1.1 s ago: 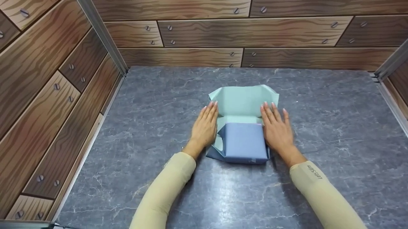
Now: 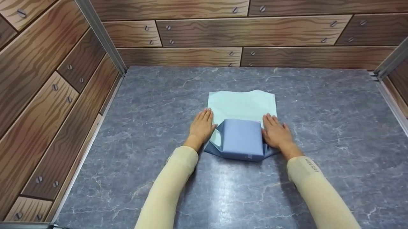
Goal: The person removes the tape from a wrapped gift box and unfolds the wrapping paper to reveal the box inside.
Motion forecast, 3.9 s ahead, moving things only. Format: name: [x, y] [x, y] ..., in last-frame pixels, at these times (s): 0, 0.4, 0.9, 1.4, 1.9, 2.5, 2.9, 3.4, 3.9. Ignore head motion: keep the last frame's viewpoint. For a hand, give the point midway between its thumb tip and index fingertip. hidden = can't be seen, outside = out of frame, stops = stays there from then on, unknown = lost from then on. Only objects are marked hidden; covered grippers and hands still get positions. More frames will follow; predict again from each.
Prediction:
blue and mint wrapping paper: [242, 127] [243, 127] [242, 130] [242, 132] [242, 134] [243, 136] [243, 138] [244, 155] [245, 156]
left hand: [220, 121] [219, 126] [221, 136] [219, 139] [217, 143] unknown
right hand: [267, 125] [269, 126] [272, 136] [275, 138] [276, 143] [276, 148] [278, 153] [278, 162] [281, 165]

